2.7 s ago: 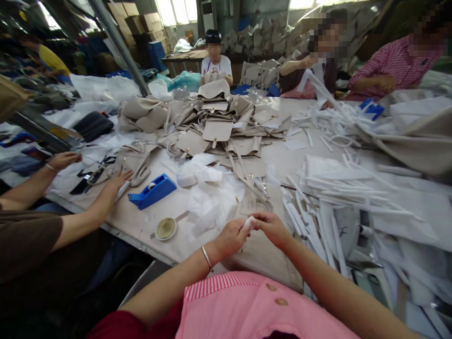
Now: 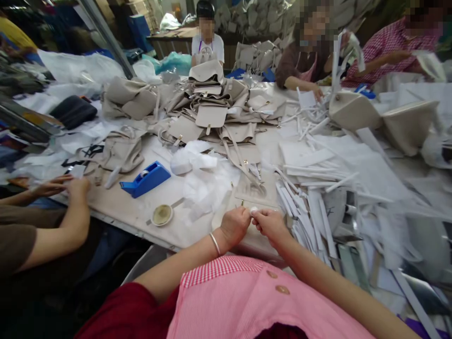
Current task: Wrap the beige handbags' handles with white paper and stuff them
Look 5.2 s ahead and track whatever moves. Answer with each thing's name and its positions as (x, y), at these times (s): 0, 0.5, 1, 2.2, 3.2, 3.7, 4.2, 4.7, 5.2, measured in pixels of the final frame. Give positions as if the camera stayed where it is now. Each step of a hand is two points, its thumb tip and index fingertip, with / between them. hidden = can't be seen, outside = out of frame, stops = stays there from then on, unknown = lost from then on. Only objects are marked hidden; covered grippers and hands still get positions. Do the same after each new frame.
white paper wrap, folded narrow: (253, 213) (253, 213) (249, 212) (245, 215) (240, 214) (236, 206) (235, 206) (246, 209) (244, 207)
left hand: (251, 217)/(248, 218) (249, 218)/(246, 218) (251, 212)/(252, 219) (238, 224)/(239, 230) (239, 220)/(239, 230) (239, 215)/(238, 216) (238, 217)/(236, 217) (237, 224)/(233, 228) (234, 222)/(234, 214)
right hand: (251, 211)/(253, 219) (253, 214)/(253, 222) (252, 213)/(256, 208) (248, 209)/(247, 208) (247, 215)/(247, 215) unknown

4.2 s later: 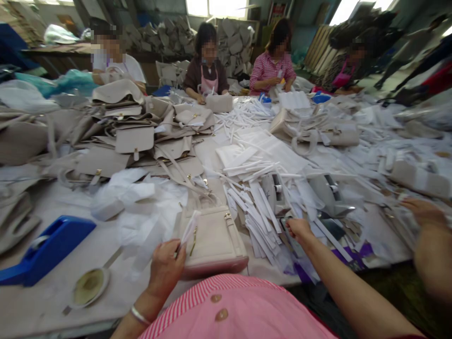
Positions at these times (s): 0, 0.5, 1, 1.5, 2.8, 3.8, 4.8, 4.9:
white paper wrap, folded narrow: (189, 230) (197, 230) (195, 228) (197, 232) (185, 240) (182, 232) stops
left hand: (185, 245)/(185, 246) (187, 253)/(184, 259) (182, 253)/(182, 243) (182, 252)/(184, 258) (174, 247)/(183, 256) (228, 229)/(225, 237) (239, 209)/(238, 208) (235, 206)/(235, 207)
right hand: (285, 221)/(290, 227) (182, 248)/(186, 257) (185, 249)/(187, 257) (186, 254)/(186, 250) (186, 247)/(183, 253) (232, 242)/(236, 237) (231, 206)/(230, 216) (228, 205)/(231, 214)

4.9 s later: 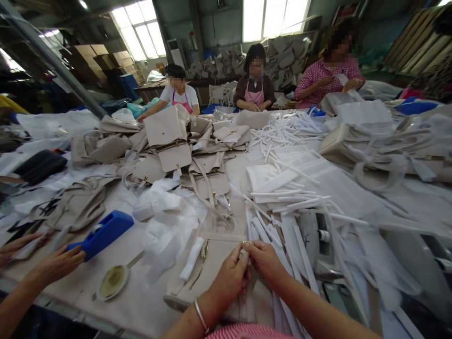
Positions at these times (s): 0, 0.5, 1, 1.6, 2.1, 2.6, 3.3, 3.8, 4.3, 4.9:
beige handbag with gold buckle: (213, 275) (203, 258) (201, 265) (216, 295) (213, 299) (214, 298) (205, 286) (205, 284) (208, 281) (208, 287)
white wrapping paper sheet: (260, 179) (260, 179) (253, 185) (248, 244) (251, 245) (255, 251) (256, 257) (256, 254) (259, 253) (255, 254)
left hand: (249, 253)/(252, 249) (236, 244)/(238, 251) (234, 246)/(240, 253) (245, 246)/(246, 238) (246, 247)/(234, 218) (238, 239)/(245, 235) (245, 252)/(251, 259) (247, 257)/(249, 263) (249, 269)/(253, 272) (251, 265)/(249, 277)
right hand: (243, 245)/(245, 257) (232, 192)/(232, 187) (251, 185)/(250, 181) (250, 259)/(245, 246) (247, 255)/(244, 250) (250, 248)/(248, 244) (256, 258)/(248, 232) (248, 262)/(249, 263) (249, 268)/(245, 258) (280, 246)/(275, 238)

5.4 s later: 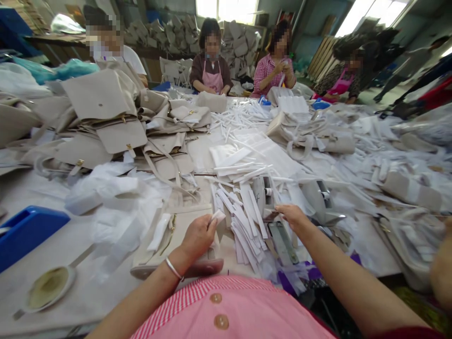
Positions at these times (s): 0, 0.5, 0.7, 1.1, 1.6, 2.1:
left hand: (217, 220)/(215, 230) (215, 223)/(214, 231) (214, 224)/(211, 231) (218, 229)/(216, 232) (215, 231)/(216, 226) (211, 222)/(214, 229)
right hand: (275, 208)/(276, 210) (274, 223)/(275, 224) (269, 227)/(271, 231) (216, 221)/(221, 230) (217, 224)/(219, 230) (216, 222)/(221, 216)

